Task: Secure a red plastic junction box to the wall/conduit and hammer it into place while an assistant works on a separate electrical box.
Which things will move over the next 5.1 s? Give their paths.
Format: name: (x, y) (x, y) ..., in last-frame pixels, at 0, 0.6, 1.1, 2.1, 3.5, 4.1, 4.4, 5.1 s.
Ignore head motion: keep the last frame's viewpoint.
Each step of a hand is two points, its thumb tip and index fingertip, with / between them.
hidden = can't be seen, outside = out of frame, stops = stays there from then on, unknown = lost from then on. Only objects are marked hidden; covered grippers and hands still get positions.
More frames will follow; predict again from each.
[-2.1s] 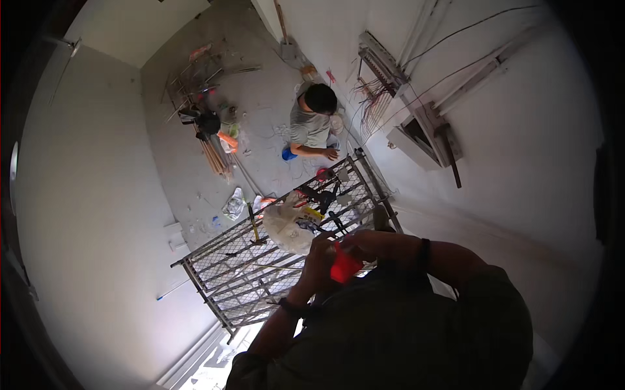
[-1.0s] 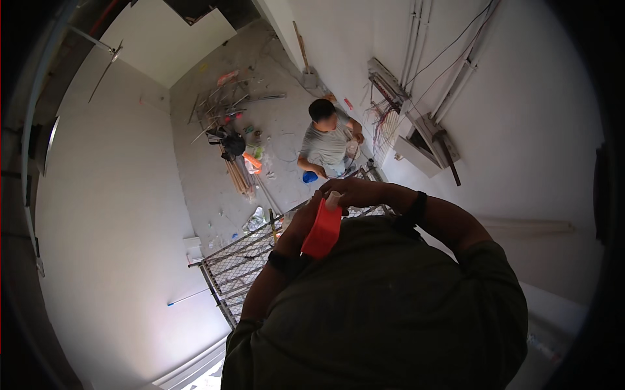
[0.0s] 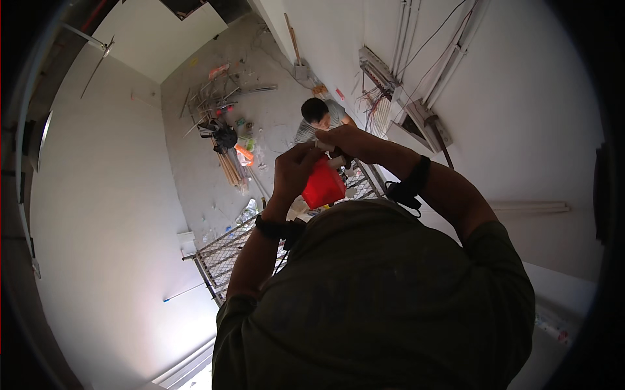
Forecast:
red plastic junction box: (323, 184) (328, 184) (329, 185) (314, 173) (332, 163) (338, 175) (335, 178) (335, 189)
white conduit connector: (323, 143) (324, 135) (325, 142) (346, 146) hidden hidden hidden hidden
left hand: (317, 150)/(317, 144) (318, 146)/(323, 145) (319, 147)/(324, 144) (293, 143)/(298, 142) (320, 180)/(318, 177) (324, 192)/(328, 185) (324, 194)/(325, 187) (323, 207)/(323, 202)
right hand: (317, 130)/(327, 153) (324, 132)/(320, 136) (327, 140)/(327, 142) (346, 145)/(339, 144) (342, 155)/(351, 173) (351, 169)/(355, 185) (347, 173)/(347, 187) (343, 184)/(343, 196)

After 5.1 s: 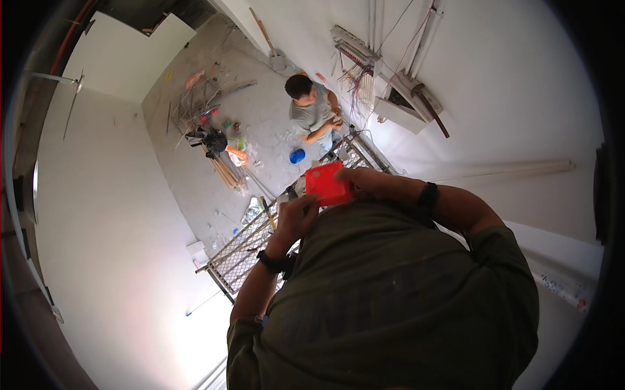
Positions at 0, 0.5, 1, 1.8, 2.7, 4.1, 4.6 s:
red plastic junction box: (328, 184) (345, 165) (325, 175) (327, 179) (329, 167) (290, 157) (289, 157)
white conduit connector: hidden hidden hidden hidden hidden (332, 161) (314, 164)
left hand: (318, 205)/(318, 200) (278, 196)/(268, 183) (318, 194)/(325, 183) (326, 204)/(331, 195) (324, 187)/(323, 179) (309, 165)/(307, 162) (311, 170)/(306, 164)
right hand: (336, 177)/(338, 188) (346, 159)/(362, 165) (336, 169)/(346, 166) (330, 167)/(344, 167) (333, 153)/(347, 164) (330, 154)/(328, 149) (322, 167)/(316, 157)

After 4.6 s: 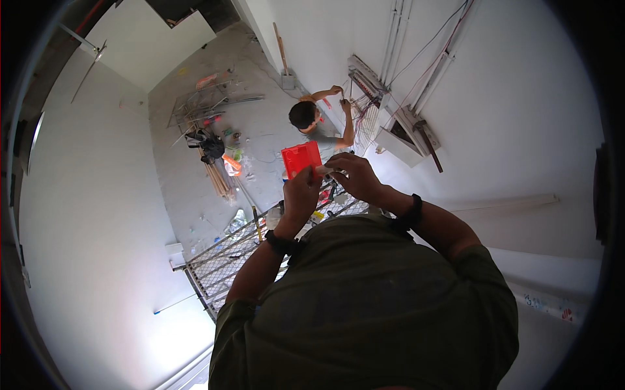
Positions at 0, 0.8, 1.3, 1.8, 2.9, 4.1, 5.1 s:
red plastic junction box: (302, 161) (302, 161) (310, 161) (313, 168) (317, 166) (317, 164) (315, 191)
white conduit connector: (325, 171) (324, 171) (331, 172) (335, 179) (339, 175) (338, 175) (308, 192)
pair of red and dark wires: (432, 54) (432, 54) (432, 54) (432, 54) (432, 54) (432, 54) (426, 71)
left hand: (320, 177)/(316, 171) (320, 177)/(315, 172) (327, 180)/(322, 173) (330, 182)/(324, 181) (332, 180)/(327, 180) (332, 180)/(327, 177) (316, 199)/(314, 190)
right hand: (332, 174)/(328, 164) (331, 178)/(326, 168) (330, 175)/(334, 174) (339, 183)/(335, 177) (336, 174)/(346, 180) (335, 175)/(344, 190) (406, 111)/(408, 108)

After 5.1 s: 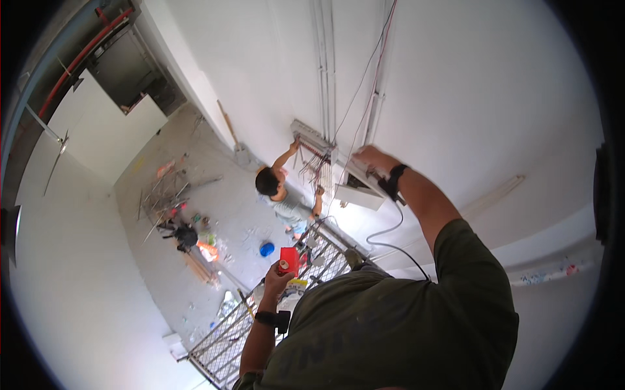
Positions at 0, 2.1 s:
red plastic junction box: (289, 262) (390, 230)
pair of red and dark wires: (364, 117) (486, 204)
left hand: (292, 270)/(288, 261) (390, 241)/(390, 246)
right hand: (355, 161)/(357, 158) (451, 186)/(448, 178)

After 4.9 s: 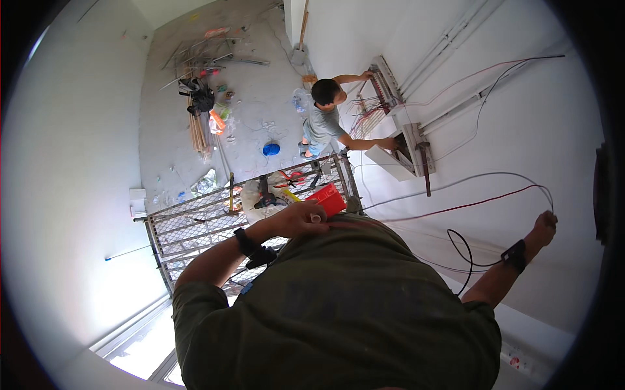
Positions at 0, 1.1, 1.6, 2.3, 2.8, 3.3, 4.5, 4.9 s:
red plastic junction box: (326, 202) (276, 135) (381, 157) (361, 158) (351, 151) (361, 161) (287, 180) (287, 192)
white conduit connector: (315, 218) hidden (355, 162) hidden hidden hidden hidden hidden
pair of red and dark wires: (513, 183) (472, 206) (438, 155) (375, 195) (371, 190) (385, 189) (427, 152) (431, 178)
left hand: (322, 231)/(319, 223) (285, 147)/(283, 148) (370, 171)/(367, 167) (344, 194)/(347, 190) (332, 184)/(352, 180) (332, 189)/(350, 183) (283, 191)/(276, 174) (285, 211)/(279, 197)
right hand: (551, 213)/(545, 222) (530, 221)/(525, 218) (494, 168)/(486, 166) (402, 195)/(403, 178) (392, 205)/(384, 201) (381, 193)/(375, 190) (450, 170)/(447, 160) (459, 190)/(459, 189)

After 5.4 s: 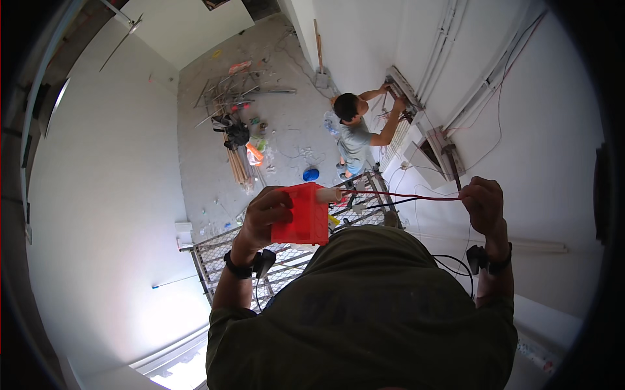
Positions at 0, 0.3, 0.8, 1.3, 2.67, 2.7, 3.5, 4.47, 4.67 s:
red plastic junction box: (300, 214) (300, 210) (316, 211) (332, 201) (358, 225) (359, 226) (369, 230) (467, 178) (401, 158)
white conduit connector: hidden hidden hidden hidden hidden hidden hidden (444, 155) (364, 139)
pair of red and dark wires: (415, 197) (422, 194) (420, 180) (423, 183) (429, 211) (429, 212) (413, 223) (371, 137) (326, 143)
left hand: (299, 231)/(289, 218) (301, 228)/(290, 215) (311, 227)/(304, 213) (324, 218)/(320, 204) (354, 223)/(358, 192) (354, 223)/(358, 193) (357, 222)/(367, 200) (137, 233)/(129, 233) (213, 146)/(207, 133)
right hand: (460, 197)/(464, 196) (466, 195)/(469, 195) (465, 183)/(466, 184) (465, 190)/(468, 190) (454, 214)/(457, 212) (454, 215)/(457, 213) (419, 225)/(415, 215) (468, 170)/(461, 154) (420, 147)/(420, 127)

